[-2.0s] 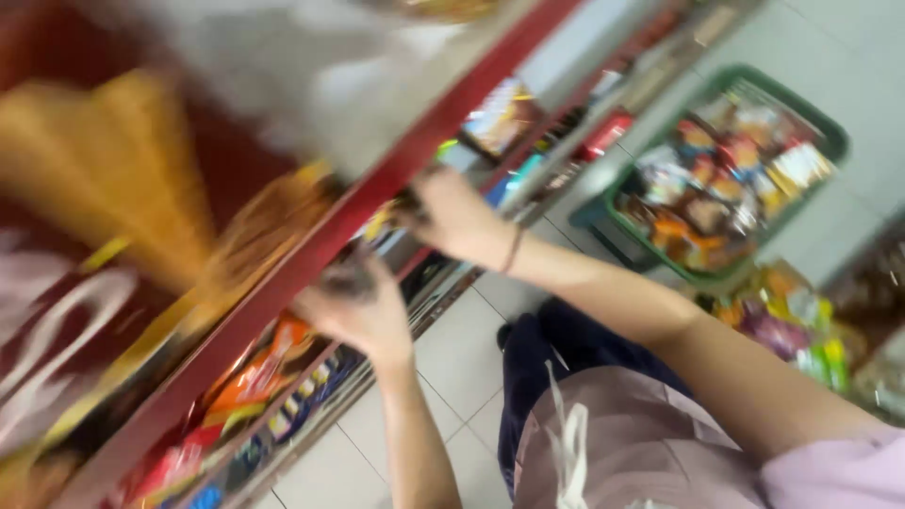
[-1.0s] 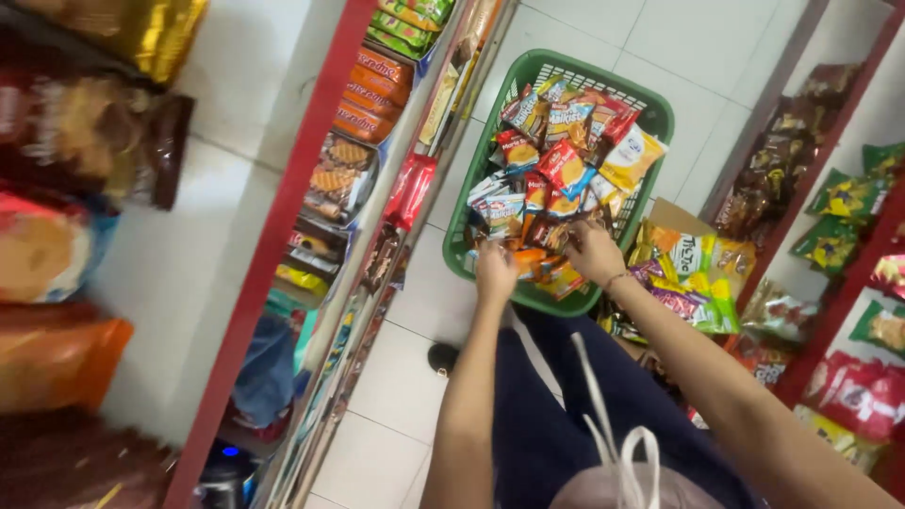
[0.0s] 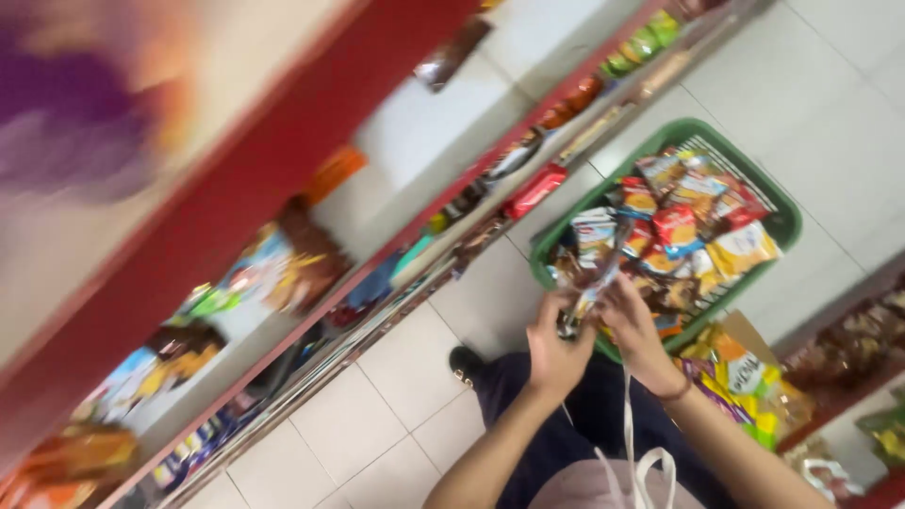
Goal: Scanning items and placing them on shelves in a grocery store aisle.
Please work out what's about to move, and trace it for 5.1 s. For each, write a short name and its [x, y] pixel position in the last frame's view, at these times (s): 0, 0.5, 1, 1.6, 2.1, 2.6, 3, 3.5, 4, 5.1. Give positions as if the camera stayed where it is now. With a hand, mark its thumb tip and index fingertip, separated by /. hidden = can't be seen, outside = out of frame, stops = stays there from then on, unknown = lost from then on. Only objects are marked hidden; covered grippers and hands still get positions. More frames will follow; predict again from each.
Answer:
white and blue Malkist cracker packet: [591, 293] [499, 312] [475, 313] [449, 318] [471, 332] [496, 349] [465, 344] [470, 372] [475, 399] [506, 344]
blue cloth: [371, 286] [375, 245] [400, 386] [410, 381] [424, 395] [412, 377] [427, 403] [427, 366] [437, 422] [319, 329]
left hand: [595, 314]/[581, 303] [385, 234]/[366, 223] [475, 367]/[444, 344] [480, 372]/[476, 356] [505, 387]/[467, 354] [437, 385]/[417, 349] [473, 394]/[451, 396] [475, 385]/[456, 355] [477, 435]/[462, 420] [365, 289]/[343, 291]
right hand: [602, 308]/[603, 275] [520, 285]/[501, 275] [510, 308]/[497, 298] [515, 290]/[465, 299] [530, 304]/[499, 304] [562, 285]/[493, 260] [527, 337]/[485, 283] [520, 302]/[481, 296] [536, 338]/[473, 300] [527, 310]/[506, 292]

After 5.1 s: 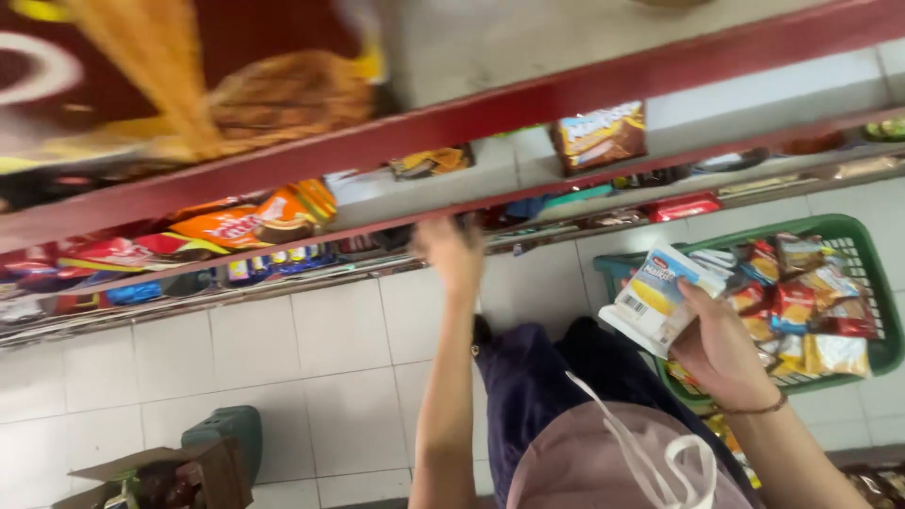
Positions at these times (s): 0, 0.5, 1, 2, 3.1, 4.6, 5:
white and blue Malkist cracker packet: [662, 297] [548, 288] [477, 300] [442, 299] [459, 316] [563, 277] [575, 278]
red and white striped cloth: hidden hidden [388, 283] [401, 297] [402, 253] [351, 262] [351, 262]
black barcode scanner: hidden hidden hidden hidden hidden [466, 223] [467, 342]
left hand: [474, 216]/[452, 208] [363, 215]/[353, 204] [448, 323]/[434, 296] [433, 341]/[420, 307] [423, 308]/[429, 287] [471, 234]/[455, 210] [451, 392]/[456, 354]
right hand: [676, 284]/[649, 266] [568, 270]/[549, 259] [486, 303]/[475, 313] [487, 269]/[460, 255] [495, 288]/[460, 286] [552, 287]/[554, 258] [566, 285]/[573, 260]

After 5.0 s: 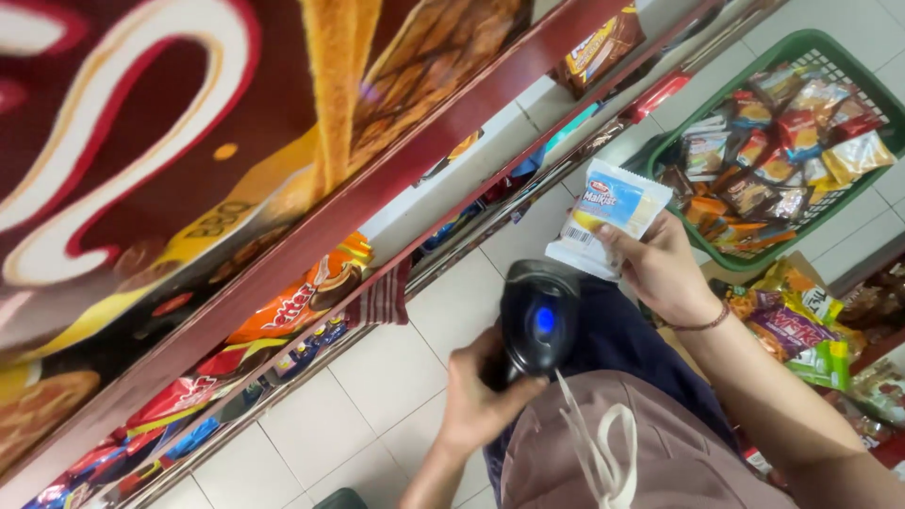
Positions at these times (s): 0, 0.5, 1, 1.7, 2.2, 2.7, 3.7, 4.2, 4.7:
white and blue Malkist cracker packet: [608, 219] [615, 212] [654, 208] [479, 226] [349, 192] [368, 187] stops
white and blue Malkist cracker packet: hidden hidden hidden hidden hidden hidden [744, 174] [744, 174] [696, 207]
black barcode scanner: [539, 320] [492, 264] [476, 220] [451, 231] [429, 241] stops
left hand: [539, 375]/[526, 338] [509, 290]/[480, 270] [482, 213]/[455, 192] [450, 287]/[406, 269] [360, 261]/[291, 232] [365, 251]/[302, 226] [492, 235]/[462, 204] [670, 279]/[665, 264] [680, 236]/[671, 221]
right hand: [602, 230]/[597, 204] [636, 213]/[607, 190] [687, 165]/[595, 165] [482, 240]/[475, 201] [353, 208]/[332, 164] [366, 167]/[363, 144] [498, 198]/[507, 118] [723, 274]/[739, 238] [707, 229]/[711, 210]

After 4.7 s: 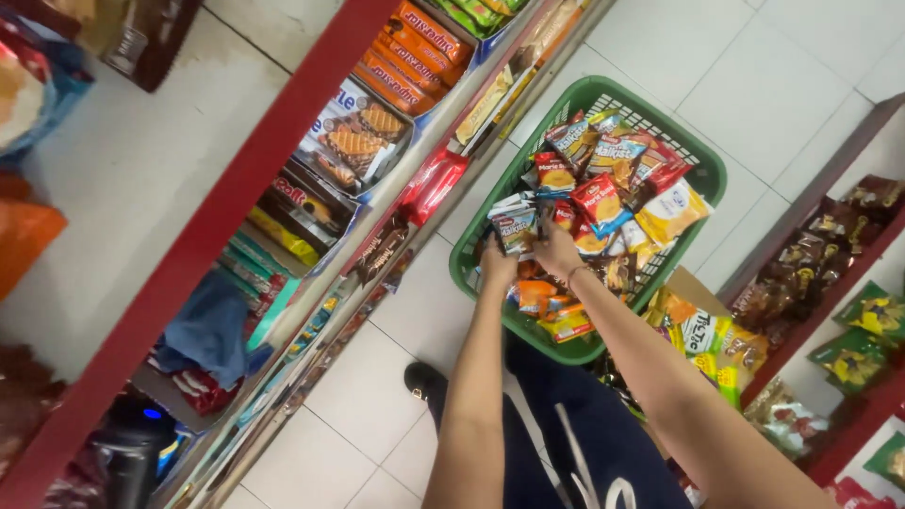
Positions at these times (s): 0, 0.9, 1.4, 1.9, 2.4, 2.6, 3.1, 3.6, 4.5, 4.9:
white and blue Malkist cracker packet: [515, 226] [496, 319] [330, 390] [293, 410] [326, 401] [329, 428] [280, 447] [29, 481] [23, 501] [51, 434]
black barcode scanner: [136, 441] [136, 441] [194, 407] outside [193, 460] [244, 363] hidden hidden hidden hidden
left hand: [516, 253]/[507, 236] [315, 367]/[274, 361] [234, 378]/[195, 375] outside [252, 452]/[219, 432] [265, 358]/[246, 349] [284, 394]/[276, 387] outside [10, 477]/outside [52, 463]/[6, 467]
right hand: [535, 242]/[537, 218] [505, 297]/[485, 293] [342, 382]/[324, 351] [303, 407]/[290, 375] [345, 354]/[293, 351] [347, 371]/[279, 381] [303, 444]/[279, 392] [51, 466]/[38, 449] [25, 458]/outside [77, 381]/[38, 370]

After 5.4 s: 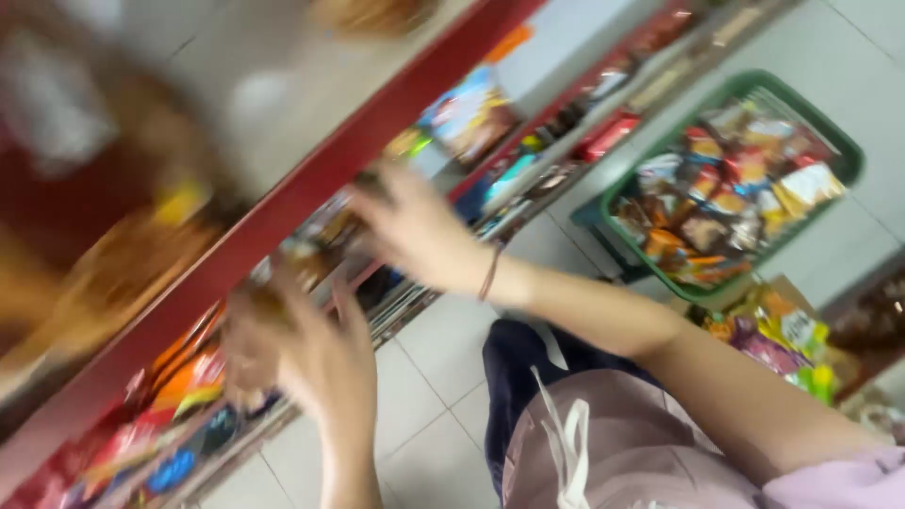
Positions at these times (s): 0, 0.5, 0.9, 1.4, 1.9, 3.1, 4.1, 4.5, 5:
white and blue Malkist cracker packet: [660, 173] [660, 173] [625, 203] [617, 194] [646, 240] [602, 228] [594, 237] [598, 259] [575, 251]
black barcode scanner: hidden [324, 288] [324, 288] [324, 288] [324, 288] [382, 236] [463, 304] [393, 257] hidden
left hand: [338, 278]/[284, 268] [585, 256]/[580, 245] [619, 217]/[614, 212] [641, 237]/[614, 215] [627, 242]/[633, 235] [408, 259]/[379, 254] [486, 335]/[452, 319] [396, 246]/[377, 240] [533, 435]/[546, 403]
right hand: [365, 241]/[343, 186] [616, 227]/[621, 206] [626, 223]/[636, 205] [646, 220]/[648, 203] [640, 240]/[633, 219] [622, 204]/[582, 196] [647, 166]/[558, 185] [621, 224]/[566, 224] [597, 224]/[560, 214]

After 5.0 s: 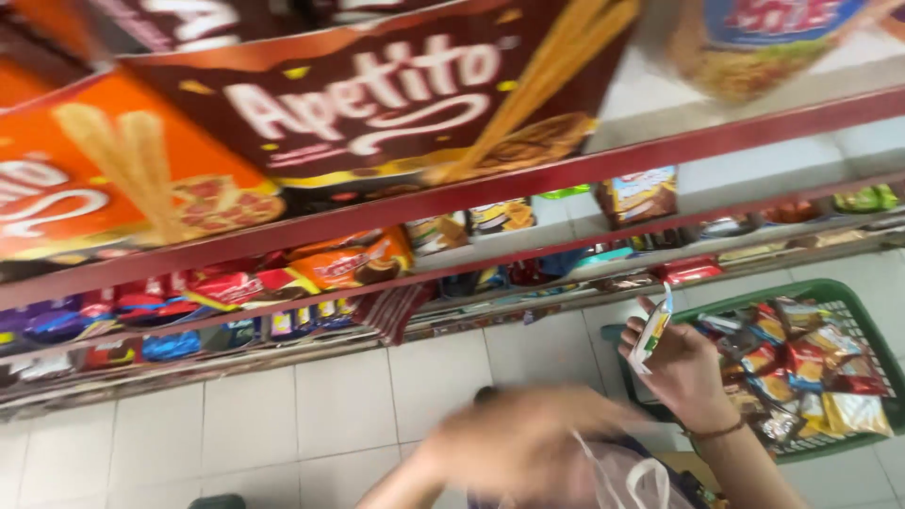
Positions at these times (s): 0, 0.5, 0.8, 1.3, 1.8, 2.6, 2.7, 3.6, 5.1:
white and blue Malkist cracker packet: [653, 331] [511, 257] [448, 220] [425, 213] [433, 205] [397, 202] [397, 202] hidden hidden
left hand: [582, 441]/[597, 425] [413, 475]/[442, 401] [349, 430]/[356, 365] [434, 254]/[431, 227] [459, 250]/[441, 218] [563, 397]/[565, 371] [581, 394]/[585, 370] [657, 420]/[650, 403] [694, 341]/[697, 334]
right hand: [674, 324]/[640, 301] [545, 262]/[548, 225] [486, 225]/[495, 201] [470, 221]/[485, 197] [463, 219]/[480, 188] [615, 419]/[636, 401] [642, 432]/[662, 416] [679, 447]/[690, 436] [759, 433]/[800, 445]

